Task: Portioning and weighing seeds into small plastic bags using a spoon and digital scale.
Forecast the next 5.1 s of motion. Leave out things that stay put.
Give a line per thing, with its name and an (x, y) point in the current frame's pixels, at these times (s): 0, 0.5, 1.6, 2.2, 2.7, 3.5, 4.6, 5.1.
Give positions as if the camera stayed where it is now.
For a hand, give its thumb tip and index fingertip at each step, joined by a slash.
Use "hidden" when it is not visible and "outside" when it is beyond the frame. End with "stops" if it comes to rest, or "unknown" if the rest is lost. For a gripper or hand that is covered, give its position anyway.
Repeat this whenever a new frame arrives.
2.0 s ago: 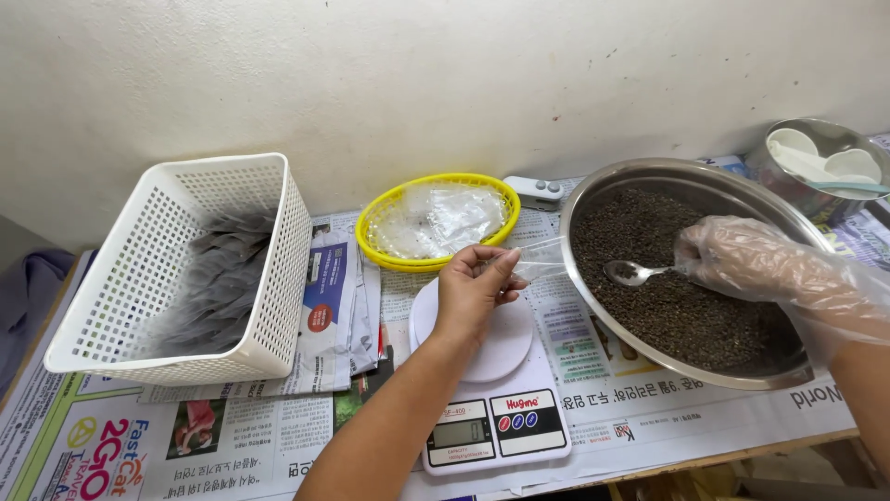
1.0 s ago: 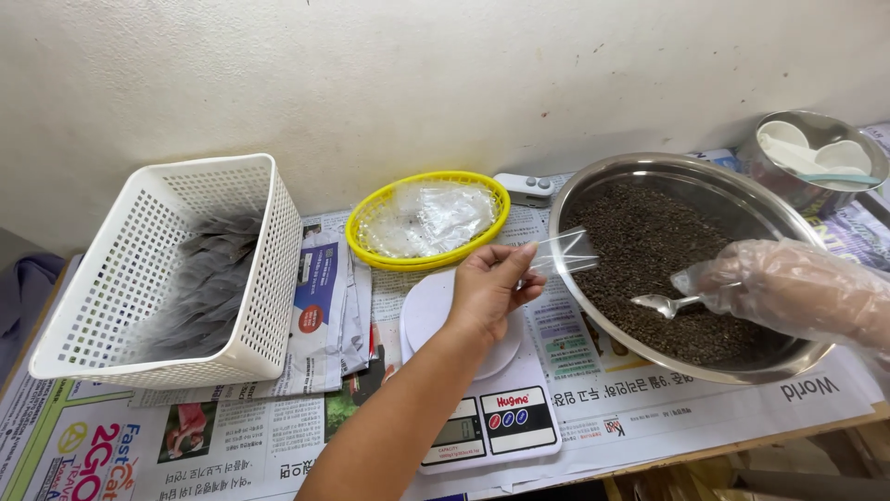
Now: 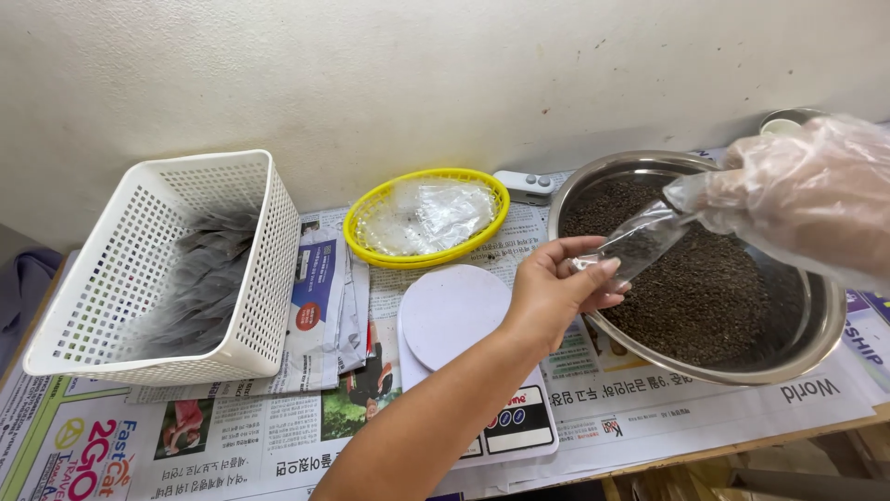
metal spoon: (699, 210) hidden (689, 218) (645, 233) (674, 219) (657, 269) stops
small clear plastic bag: (629, 246) (591, 263) (569, 276) (581, 277) (584, 277) (523, 274) (471, 314) (471, 321)
left hand: (613, 263)/(601, 244) (570, 291)/(583, 270) (553, 291)/(562, 275) (563, 300)/(573, 282) (567, 305)/(579, 289) (519, 297)/(539, 272) (477, 324)/(461, 291) (381, 279)/(374, 253)
right hand: (696, 203)/(721, 224) (650, 218)/(701, 195) (716, 221)/(695, 208) (667, 229)/(658, 218) (709, 223)/(687, 213) (629, 224)/(629, 204) (469, 280)/(465, 274) (482, 293)/(482, 289)

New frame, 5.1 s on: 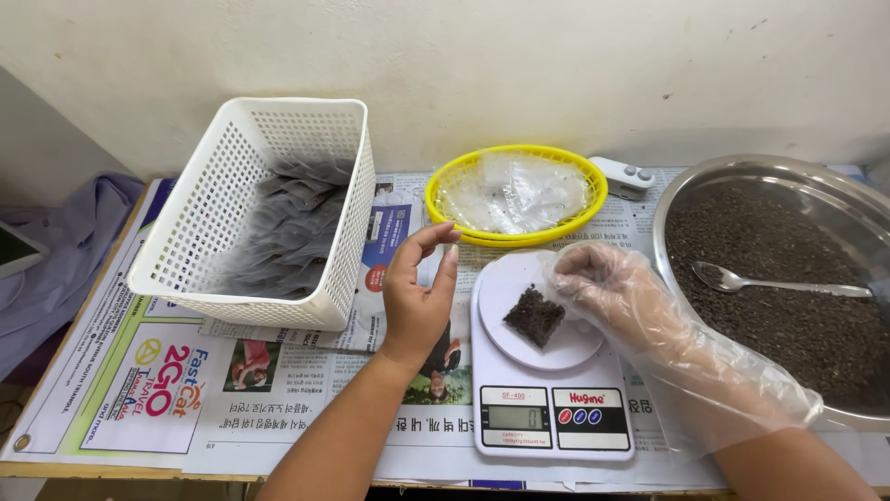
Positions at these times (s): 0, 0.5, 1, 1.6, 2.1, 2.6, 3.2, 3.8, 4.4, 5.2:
small clear plastic bag: (538, 309) (538, 302) (538, 302) (538, 302) (589, 287) (719, 244) (709, 248) (687, 249) (555, 265) (533, 295)
left hand: (453, 252)/(451, 224) (468, 262)/(469, 237) (479, 267)/(476, 242) (542, 351)/(519, 268) (596, 312)/(597, 279) (687, 264)/(680, 260) (679, 269)/(670, 263) (677, 292)/(692, 255) (494, 248)/(507, 256) (459, 274)/(467, 272)
right hand: (556, 282)/(554, 277) (561, 254)/(580, 243) (582, 235)/(580, 234) (574, 239)/(574, 244) (626, 282)/(628, 269) (779, 250)/(745, 219) (779, 242)/(769, 205) (825, 225)/(781, 186) (577, 237)/(573, 225) (558, 260)/(569, 254)

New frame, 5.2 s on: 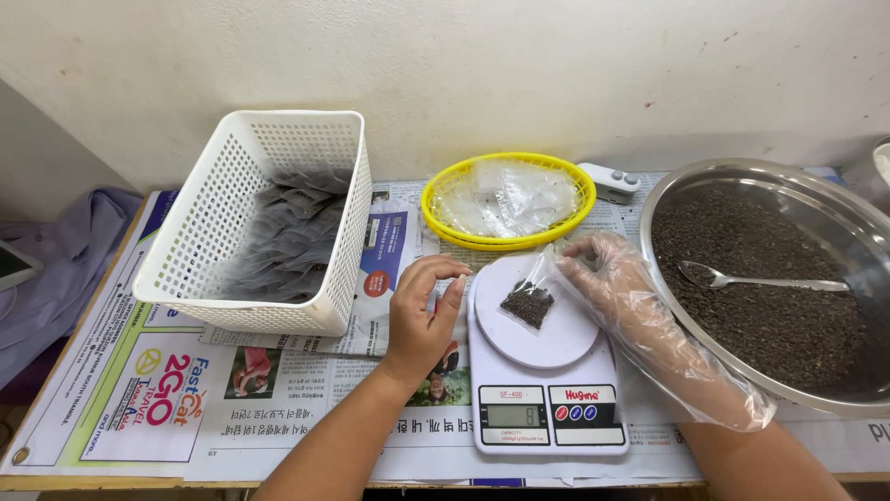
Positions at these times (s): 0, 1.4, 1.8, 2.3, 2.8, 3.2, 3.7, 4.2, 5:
small clear plastic bag: (531, 296) (535, 296) (533, 305) (478, 235) (330, 186) hidden hidden hidden hidden
left hand: (460, 276)/(467, 274) (538, 285)/(524, 250) (552, 291)/(551, 259) (481, 231)/(473, 183) (308, 162)/(332, 167) (332, 161)/(348, 168) (339, 173)/(344, 179) (342, 179)/(341, 183) (339, 187)/(343, 188)
right hand: (555, 262)/(565, 256) (552, 257)/(557, 252) (560, 271)/(568, 274) (496, 200)/(495, 196) (452, 166)/(448, 140) (497, 179)/(491, 157) (505, 213)/(498, 191) (559, 212)/(554, 186) (562, 200)/(557, 187)

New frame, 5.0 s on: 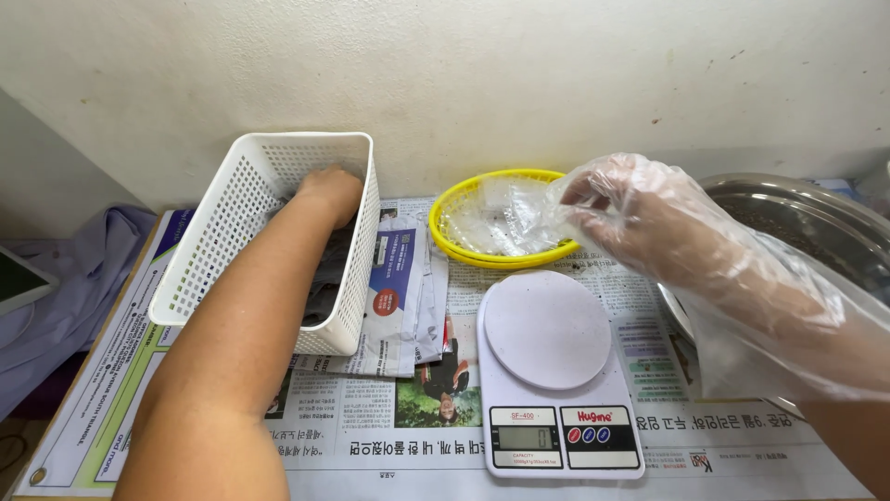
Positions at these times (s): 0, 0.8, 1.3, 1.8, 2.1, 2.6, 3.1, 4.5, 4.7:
metal spoon: hidden hidden hidden hidden hidden hidden hidden (811, 312) (780, 325)
small clear plastic bag: hidden hidden hidden (522, 217) (586, 206) (601, 304) (619, 300) (595, 283) (608, 284)
left hand: (349, 203)/(353, 203) (460, 229)/(478, 212) (505, 247)/(512, 218) (549, 239)/(524, 200) (555, 279)/(535, 239) (601, 321)/(596, 296) (609, 317)/(598, 284) (577, 283)/(570, 271) (594, 279)/(590, 269)
right hand: (571, 217)/(566, 203) (537, 201)/(539, 204) (558, 206)/(551, 212) (533, 211)/(529, 195) (623, 177)/(596, 184) (639, 269)/(663, 296) (639, 283)/(654, 288) (848, 281)/(851, 289) (812, 322)/(782, 307)

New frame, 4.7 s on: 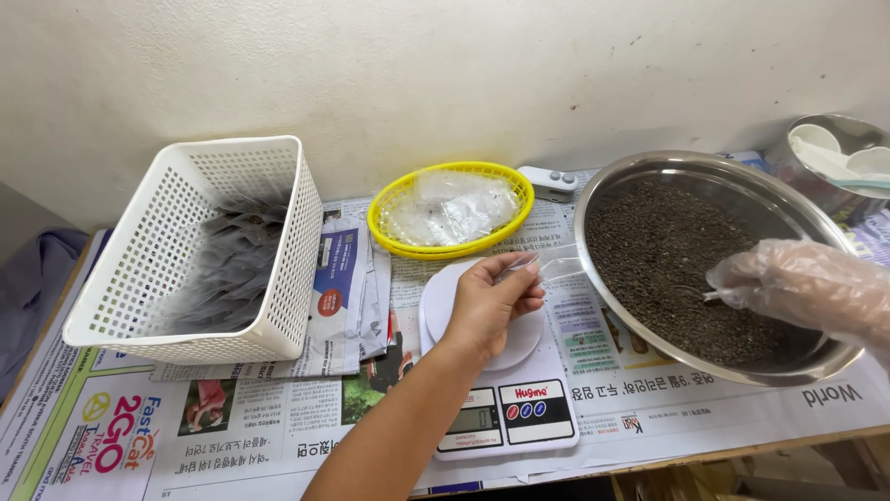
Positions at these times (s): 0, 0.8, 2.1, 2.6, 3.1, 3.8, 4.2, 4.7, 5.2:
metal spoon: (720, 294) (760, 218) (716, 187) (724, 265) (730, 226) (716, 240) (740, 224) (681, 273) (681, 273)
small clear plastic bag: (551, 269) (629, 238) (559, 262) (580, 273) (610, 275) (624, 284) (613, 287) (511, 276) (478, 283)
left hand: (536, 265)/(534, 255) (615, 239)/(606, 239) (565, 290)/(558, 267) (577, 289)/(577, 278) (606, 298)/(609, 285) (625, 312)/(631, 291) (602, 322)/(611, 298) (509, 287)/(526, 267) (499, 312)/(502, 280)
right hand: (743, 288)/(718, 276) (791, 220)/(765, 207) (739, 184)/(732, 207) (737, 269)/(719, 253) (764, 232)/(742, 213) (762, 239)/(734, 226) (762, 232)/(732, 214) (668, 240)/(668, 228) (488, 272)/(490, 264)

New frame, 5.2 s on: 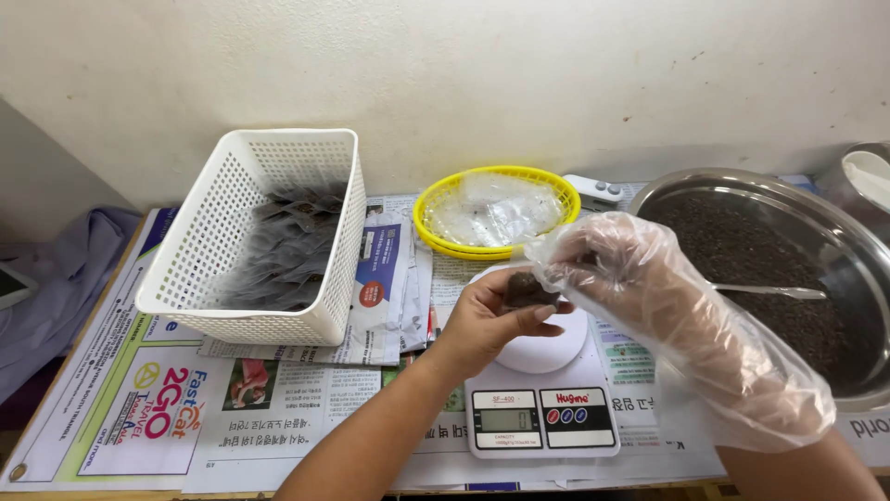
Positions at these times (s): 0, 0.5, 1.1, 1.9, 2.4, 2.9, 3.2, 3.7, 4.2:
small clear plastic bag: (533, 283) (528, 296) (528, 302) (528, 302) (528, 302) (525, 335) (466, 305) (254, 203) (246, 222)
left hand: (549, 314)/(553, 282) (493, 294)/(495, 263) (472, 282)/(478, 262) (478, 285)/(485, 268) (513, 318)/(502, 275) (531, 330)/(511, 270) (492, 303)/(486, 278) (254, 207)/(258, 204) (204, 224)/(230, 208)
right hand: (551, 271)/(552, 263) (548, 275)/(543, 266) (543, 273)/(560, 267) (564, 244)/(560, 241) (544, 254)/(549, 262) (542, 318)/(543, 306) (557, 301)/(565, 266) (565, 284)/(565, 269) (555, 292)/(553, 272)

